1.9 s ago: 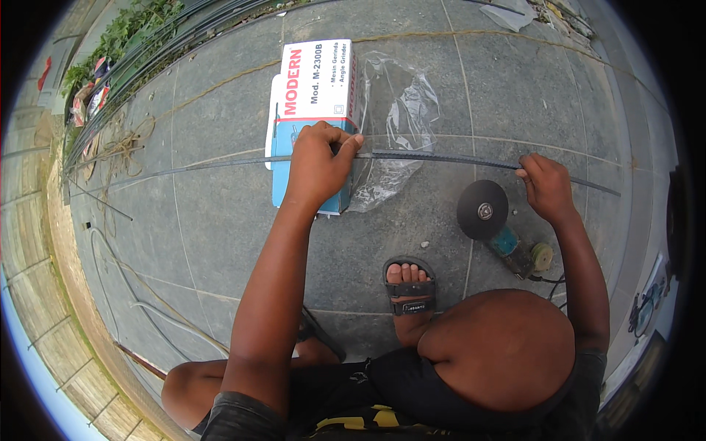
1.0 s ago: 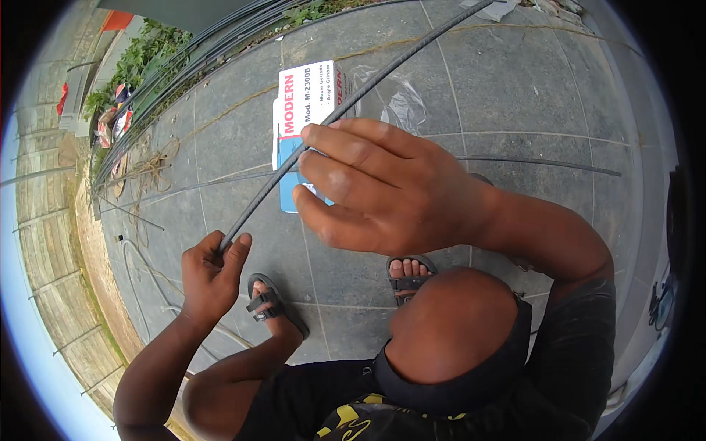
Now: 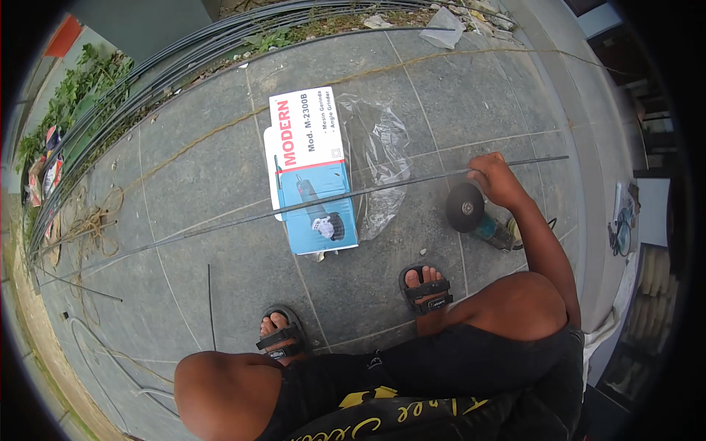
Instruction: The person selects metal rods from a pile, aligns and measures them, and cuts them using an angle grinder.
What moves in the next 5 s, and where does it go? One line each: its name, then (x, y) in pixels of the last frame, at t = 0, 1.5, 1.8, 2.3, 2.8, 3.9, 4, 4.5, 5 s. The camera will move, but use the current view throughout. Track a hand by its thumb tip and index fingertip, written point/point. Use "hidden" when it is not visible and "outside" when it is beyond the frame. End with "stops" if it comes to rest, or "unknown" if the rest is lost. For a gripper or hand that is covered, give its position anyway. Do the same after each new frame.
long steel rebar rod: (309, 204) (329, 188) (340, 171) stops
teal angle grinder: (485, 225) (485, 225) (478, 226) (499, 237) (506, 211) (488, 231) (489, 231) (475, 228) (461, 226)
left hand: (229, 347)/(225, 354) (213, 214)/(216, 212) (248, 202)/(253, 165) (482, 250)/(456, 228) (485, 192)/(470, 169) (449, 217)/(450, 206) (448, 217)/(448, 206) (436, 208)/(441, 190) (434, 218)/(427, 196)
right hand: (470, 174)/(475, 174) (494, 203)/(514, 172) (469, 253)/(484, 215) (478, 267)/(487, 242) (457, 255)/(486, 208) (459, 285)/(457, 232) (459, 284)/(457, 233) (450, 280)/(451, 228) (440, 270)/(451, 234)

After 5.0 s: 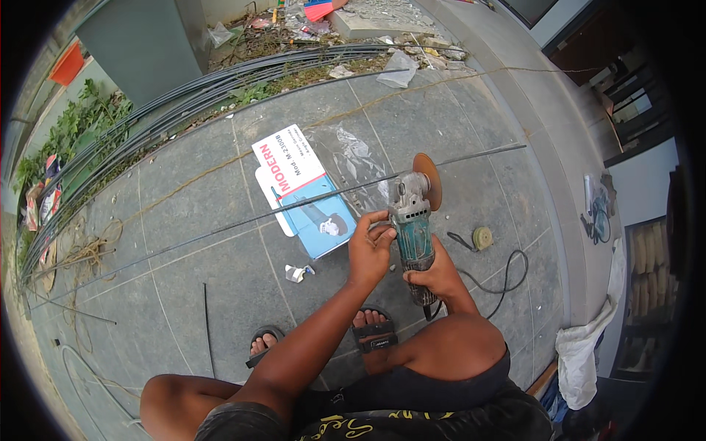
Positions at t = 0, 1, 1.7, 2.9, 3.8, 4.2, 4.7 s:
teal angle grinder: (415, 232) (357, 210) (355, 207) (367, 207) (356, 208) stops
left hand: (394, 231)/(385, 213) (304, 200)/(298, 194) (304, 201)/(300, 198) (348, 203)/(336, 188) (342, 209)/(331, 195) stops
right hand: (405, 276)/(412, 244) (347, 244)/(369, 213) (348, 243)/(366, 216) (358, 244)/(376, 215) (350, 243)/(365, 219) stops

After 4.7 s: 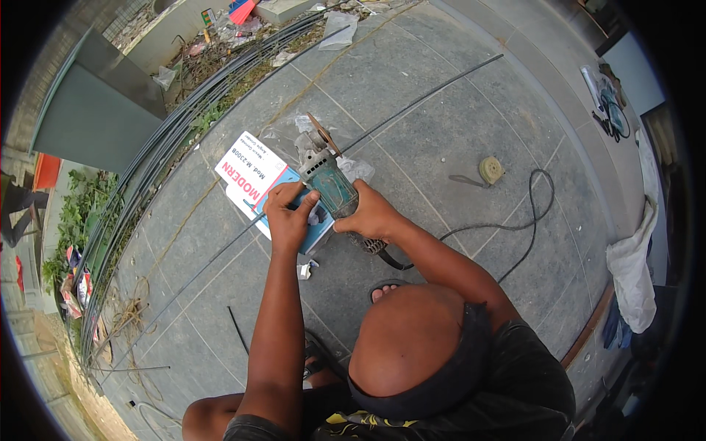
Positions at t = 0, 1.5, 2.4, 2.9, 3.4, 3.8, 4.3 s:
left hand: (318, 194)/(305, 185) (293, 193)/(291, 181) stops

